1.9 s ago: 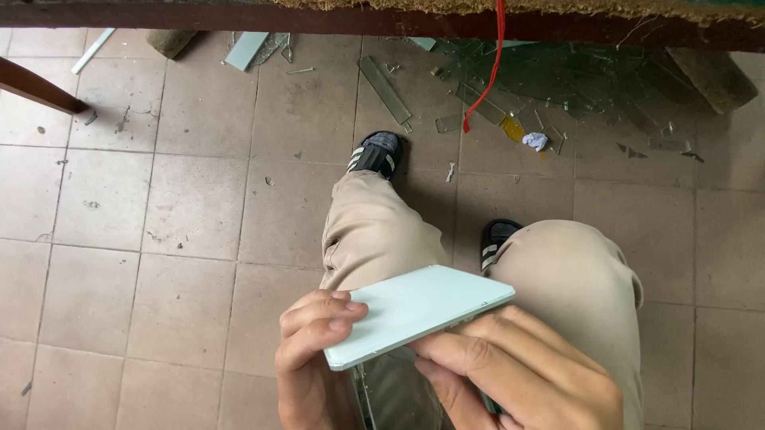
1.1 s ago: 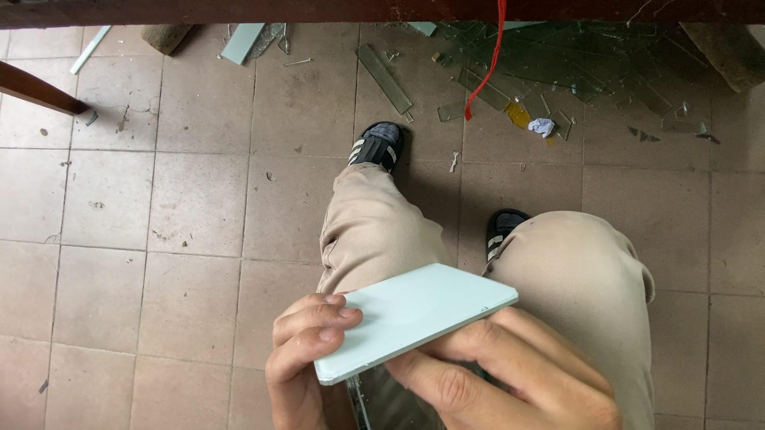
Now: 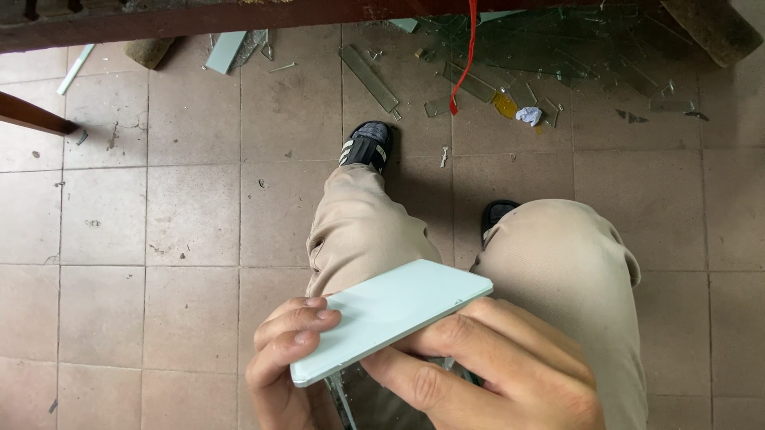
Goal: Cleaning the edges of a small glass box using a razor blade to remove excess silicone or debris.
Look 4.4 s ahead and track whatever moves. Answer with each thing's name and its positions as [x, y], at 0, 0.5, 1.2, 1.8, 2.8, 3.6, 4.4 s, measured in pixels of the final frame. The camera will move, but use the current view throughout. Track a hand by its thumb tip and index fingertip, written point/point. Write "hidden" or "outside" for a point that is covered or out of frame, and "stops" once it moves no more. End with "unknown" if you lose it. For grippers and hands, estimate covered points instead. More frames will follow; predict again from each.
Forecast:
small glass box with pale blue-white base: [392, 327] [391, 326] [393, 327] [394, 326] [393, 328] [389, 322] [423, 381]
razor blade: hidden hidden hidden hidden hidden [405, 352] outside
left hand: outside/[312, 347] [300, 429]/[316, 344] outside/[319, 344] outside/[319, 345] outside/[322, 337] [349, 359]/[342, 320] outside
right hand: [360, 325]/[358, 347] [393, 324]/[352, 343] [387, 346]/[351, 350] [381, 316]/[347, 351] [392, 339]/[363, 361] [446, 350]/[428, 339] [468, 420]/[471, 421]

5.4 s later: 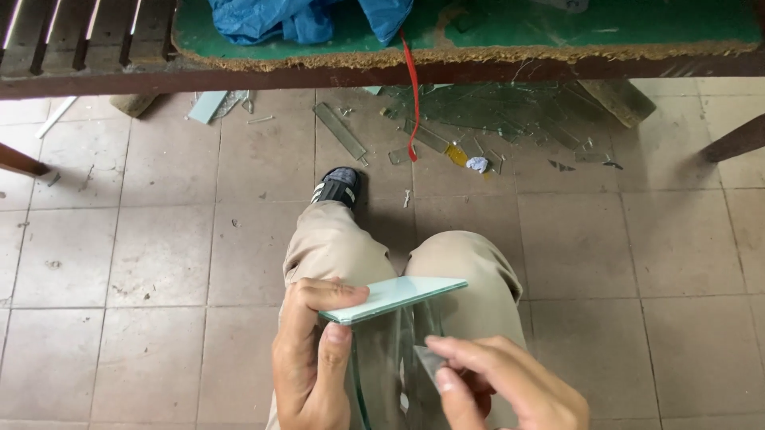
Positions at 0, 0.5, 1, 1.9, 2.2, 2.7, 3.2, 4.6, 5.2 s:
small glass box with pale blue-white base: [394, 325] [382, 314] [383, 307] stops
right hand: [450, 359]/[425, 346] [401, 342]/[373, 351] [399, 318]/[391, 322] [388, 312]/[368, 326] [386, 309]/[369, 319] [393, 311]/[381, 322] [383, 306]/[364, 320] [375, 297]/[358, 302] [391, 296]/[366, 306]

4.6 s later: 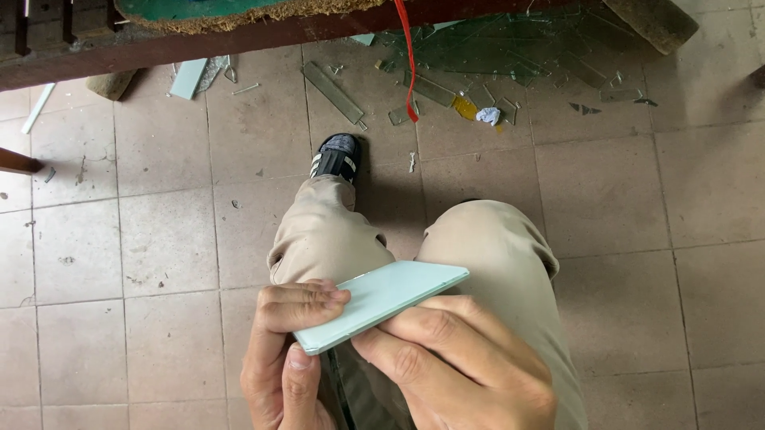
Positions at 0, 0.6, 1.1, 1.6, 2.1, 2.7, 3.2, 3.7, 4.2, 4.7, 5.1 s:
right hand: [359, 321]/[340, 326] [379, 319]/[350, 331] [383, 316]/[345, 323] [391, 331]/[347, 327] [381, 335]/[359, 327] [389, 322]/[359, 327] [381, 329]/[357, 321] [407, 321]/[362, 313] [397, 325]/[358, 319] [401, 348]/[372, 347] [401, 337]/[361, 333]

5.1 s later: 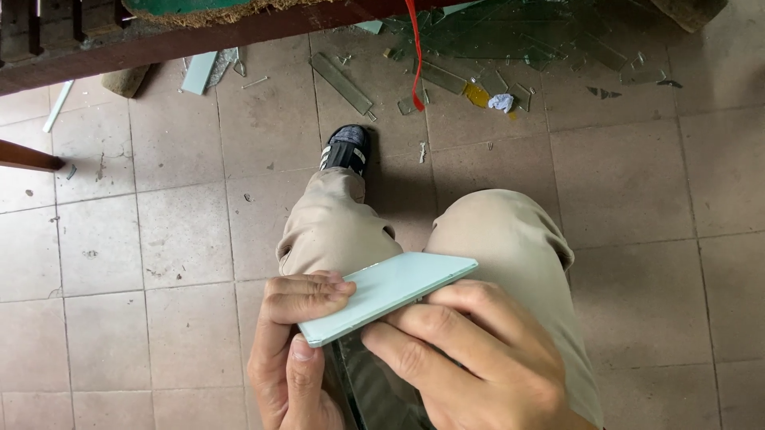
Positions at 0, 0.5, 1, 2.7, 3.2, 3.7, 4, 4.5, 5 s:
right hand: [398, 331]/[360, 325] [381, 297]/[355, 303] [428, 311]/[373, 319] unknown

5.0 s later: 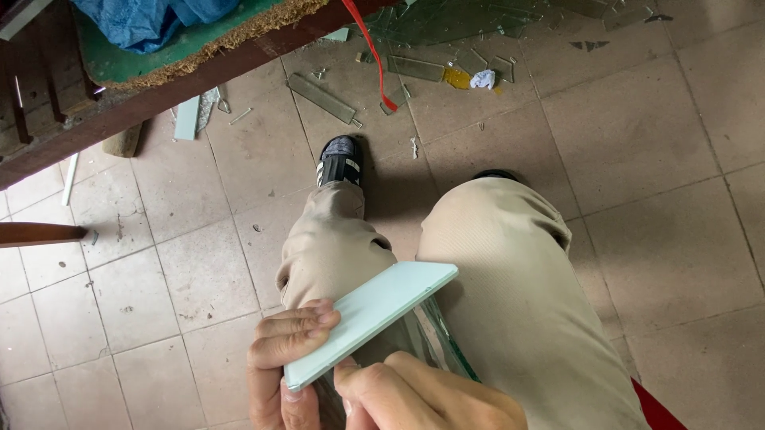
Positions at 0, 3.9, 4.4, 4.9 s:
right hand: [388, 376]/[355, 403] outside/[373, 386] outside/[362, 390] outside/[365, 387]

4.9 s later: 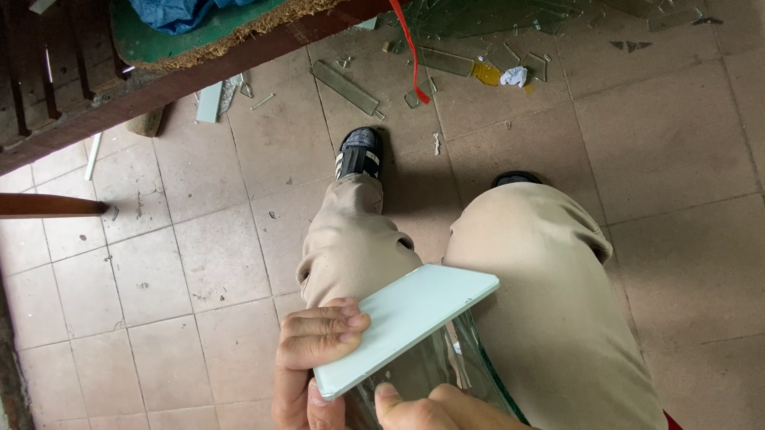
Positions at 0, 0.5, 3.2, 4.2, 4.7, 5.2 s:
small glass box with pale blue-white base: [409, 339] [408, 339] [408, 336] [407, 336] [411, 343] [434, 333]
left hand: [311, 380]/[351, 338] [313, 379]/[357, 338] [312, 381]/[353, 337] [315, 381]/[354, 336] [314, 380]/[357, 339] [382, 353]/[380, 349]

